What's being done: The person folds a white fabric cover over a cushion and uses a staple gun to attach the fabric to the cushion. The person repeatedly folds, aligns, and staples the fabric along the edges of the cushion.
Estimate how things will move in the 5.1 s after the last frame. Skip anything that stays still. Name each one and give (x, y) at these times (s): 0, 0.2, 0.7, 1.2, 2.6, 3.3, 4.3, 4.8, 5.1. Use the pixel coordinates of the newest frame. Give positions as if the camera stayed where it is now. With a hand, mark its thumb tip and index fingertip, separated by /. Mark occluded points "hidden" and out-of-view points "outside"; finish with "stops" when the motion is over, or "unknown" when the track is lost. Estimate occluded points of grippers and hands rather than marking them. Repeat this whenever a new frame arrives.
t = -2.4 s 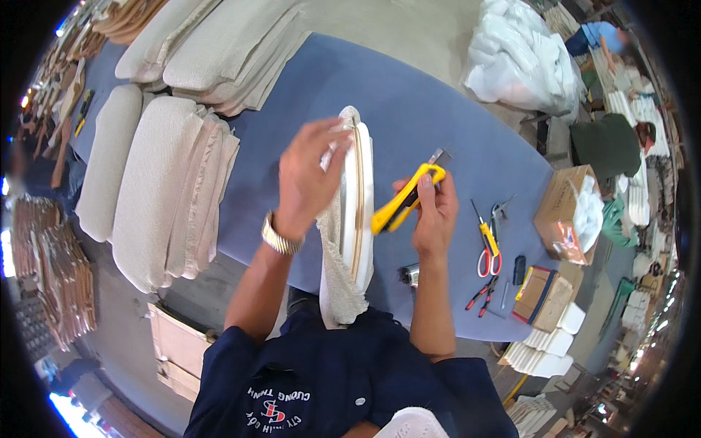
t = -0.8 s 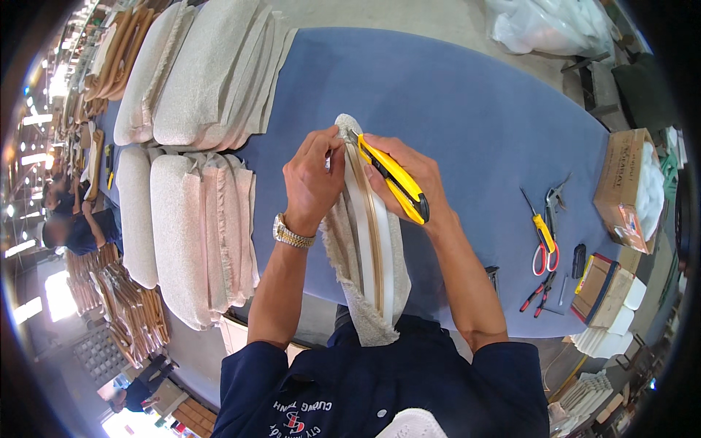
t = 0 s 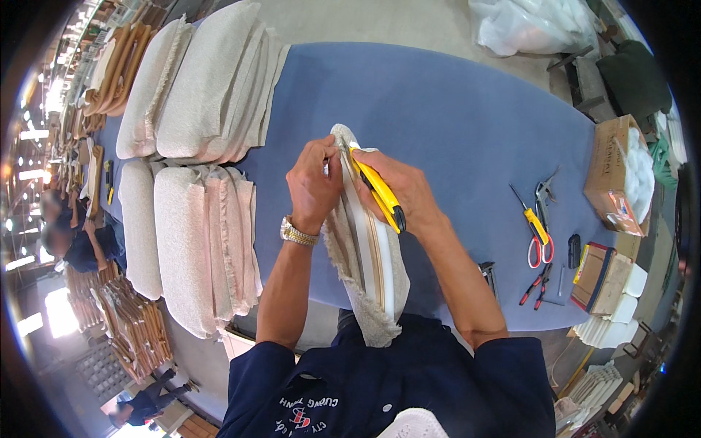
fabric-covered cushion: (367, 239) (366, 241) (365, 252) (365, 252) (350, 234) (320, 374) (320, 374) (343, 258) (356, 230)
yellow utility knife: (378, 192) (377, 190) (446, 195) (440, 268) (446, 236) (453, 229) (540, 260) stops
silver pneumatic staple gun: (487, 276) (487, 276) (487, 276) (487, 276) (494, 276) (506, 276) stops
left hand: (334, 153)/(332, 150) (333, 152)/(331, 149) (312, 162)/(309, 155) (438, 264)/(446, 257) (326, 260)/(336, 252) unknown
right hand: (360, 185)/(358, 155) (361, 188)/(359, 160) (429, 191)/(437, 165) (455, 250)/(443, 242) (476, 279)/(489, 262) (456, 244)/(465, 236) (487, 276)/(488, 271) (437, 297)/(437, 293) (449, 242)/(457, 240)

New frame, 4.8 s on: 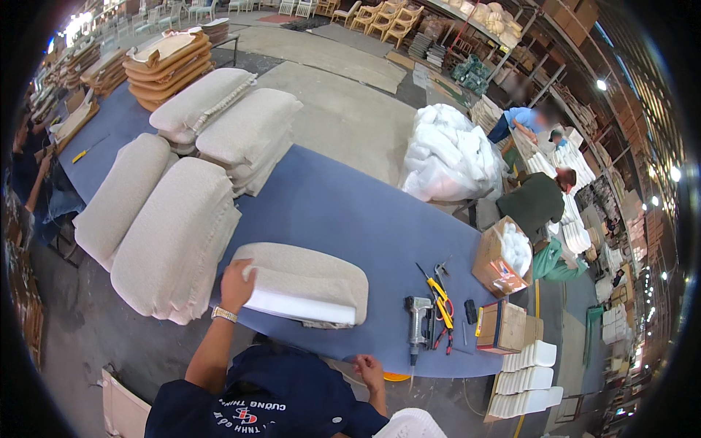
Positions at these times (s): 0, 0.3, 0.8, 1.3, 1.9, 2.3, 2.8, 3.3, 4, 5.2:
fabric-covered cushion: (300, 285) (300, 283) (310, 267) (297, 282) (300, 281) (304, 283) (300, 285) (300, 283) (317, 320) (353, 317)
left hand: (256, 273)/(252, 263) (242, 274)/(238, 274) (250, 286)/(257, 289) (253, 290)/(257, 298) (245, 286)/(247, 292) (237, 285)/(233, 291) (226, 285)/(227, 292) (225, 281)/(227, 292) (234, 364)/(230, 364) (372, 313)/(386, 296)
right hand: (358, 355)/(357, 355) (367, 310)/(372, 313) (389, 270)/(399, 268) (348, 310)/(358, 303) (347, 275)/(353, 279) (346, 294)/(348, 302) (355, 301)/(356, 304) (356, 295)/(361, 292) (386, 294)/(387, 293) (387, 300)/(376, 313)

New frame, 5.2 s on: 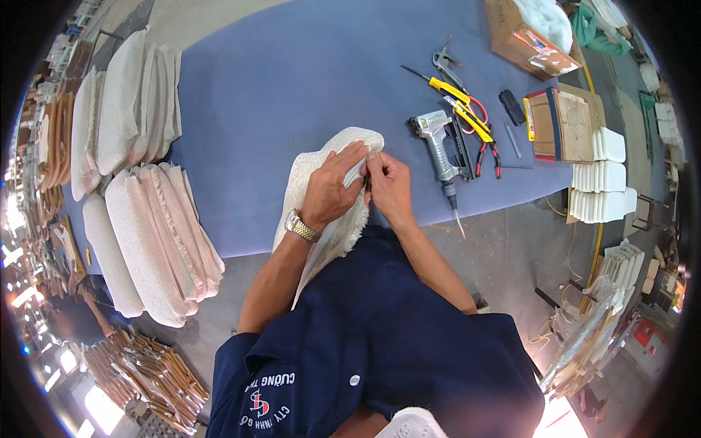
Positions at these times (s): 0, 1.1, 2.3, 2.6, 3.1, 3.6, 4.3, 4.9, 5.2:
fabric-covered cushion: (324, 208) (318, 212) (324, 213) (324, 214) (328, 207) (323, 192) (317, 209) stops
silver pneumatic staple gun: (441, 146) (441, 146) (437, 164) (409, 184) (407, 181) (399, 175) (396, 177) (385, 171) (387, 164)
left hand: (359, 177)/(365, 146) (361, 146)/(367, 121) (372, 162)/(357, 124) (369, 165)/(360, 125) (367, 172)/(364, 128) (370, 178)/(366, 127) (353, 165)/(350, 120) (342, 167)/(344, 118) (347, 173)/(347, 117)
right hand: (369, 152)/(363, 175) (363, 157)/(359, 176) (428, 166)/(435, 154) (398, 199)/(405, 171) (400, 203)/(404, 168) (394, 196)/(395, 163) (382, 195)/(389, 161) (371, 193)/(375, 155) (375, 188)/(376, 153)

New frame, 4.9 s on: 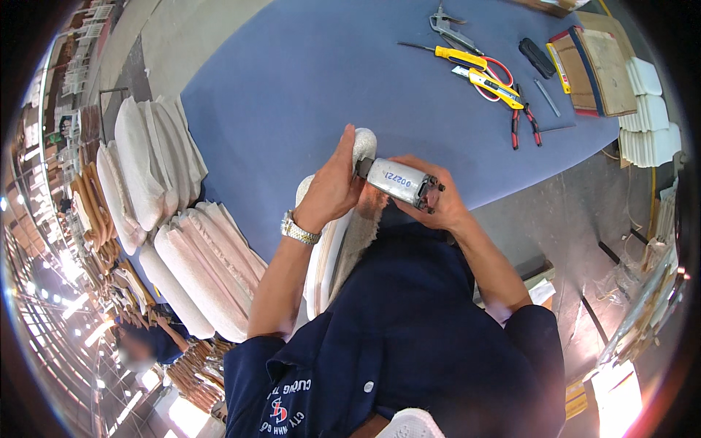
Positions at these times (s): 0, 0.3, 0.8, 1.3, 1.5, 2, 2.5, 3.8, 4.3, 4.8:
fabric-covered cushion: (340, 224) (344, 224) (366, 224) (374, 227) (371, 223) (355, 150) (339, 168) (328, 135) (346, 174) (431, 186)
silver pneumatic staple gun: (399, 184) (398, 179) (467, 157) (452, 169) stops
left hand: (362, 176)/(349, 125) (369, 180)/(352, 123) (393, 179)/(367, 139) (329, 231)/(323, 219) (307, 263)/(309, 255) (321, 214)/(327, 202) (320, 205)/(330, 195) (287, 213)/(301, 197) (332, 229)/(305, 208) (394, 265)/(381, 239)
right hand: (394, 203)/(389, 163) (396, 198)/(388, 160) (457, 165)/(465, 138) (432, 139)/(426, 121) (414, 129)/(404, 118) (395, 72)/(383, 50) (338, 238)/(332, 234) (388, 156)/(384, 156) (408, 152)/(404, 176) (464, 183)/(433, 169)

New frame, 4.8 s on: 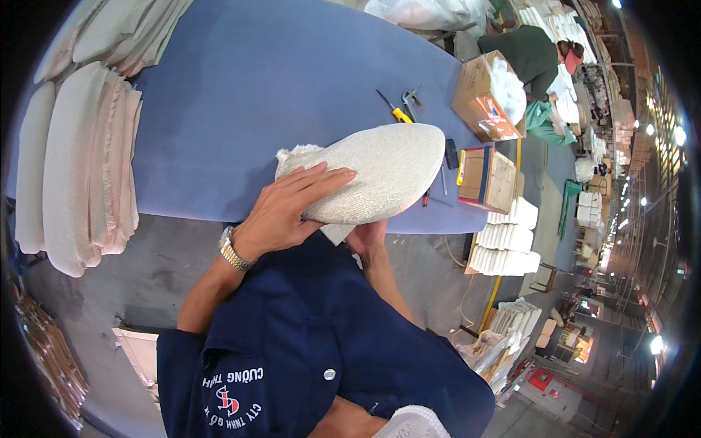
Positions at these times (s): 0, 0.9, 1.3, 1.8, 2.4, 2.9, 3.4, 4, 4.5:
fabric-covered cushion: (370, 175) (302, 97) (302, 99) (303, 115) (236, 176) (236, 142) (243, 154) stops
left hand: (321, 218)/(351, 173) (233, 138)/(251, 136) (227, 145)/(242, 140) (220, 155)/(238, 151) (155, 243)/(155, 237) (290, 120)/(284, 89) (302, 132)/(314, 113) (302, 127)/(311, 107) (306, 125)/(314, 103)
right hand: (380, 193)/(352, 179) (289, 148)/(284, 139) (264, 163)/(260, 154) (378, 81)/(384, 82) (306, 128)/(294, 121) (297, 107)/(296, 111) (317, 107)/(328, 90) (312, 100)/(322, 85) (315, 100)/(323, 84)

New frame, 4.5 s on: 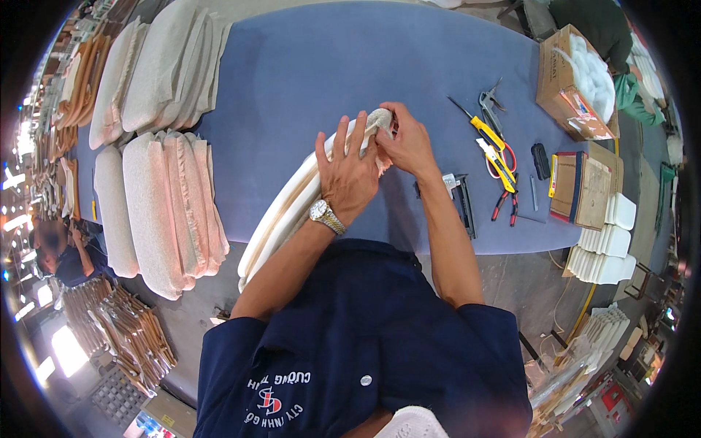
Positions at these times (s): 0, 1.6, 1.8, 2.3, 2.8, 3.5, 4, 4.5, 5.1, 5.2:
fabric-covered cushion: (307, 197) (292, 168) (289, 162) (292, 176) (297, 193) (304, 206) (318, 162) (320, 200) (347, 224) (349, 223)
left hand: (370, 160)/(374, 135) (360, 128)/(380, 112) (361, 128)/(379, 110) (353, 153)/(359, 130) (233, 218)/(212, 226) (233, 224)/(207, 226) (278, 129)/(282, 127) (339, 148)/(346, 139) (412, 201)/(409, 172) (422, 204)/(418, 174)
right hand: (376, 129)/(383, 107) (382, 107)/(394, 94) (381, 105)/(392, 94) (375, 121)/(391, 106) (374, 139)/(383, 112) (250, 218)/(243, 200) (309, 155)/(316, 128) (361, 197)/(361, 188) (430, 191)/(431, 159) (429, 199)/(431, 165)

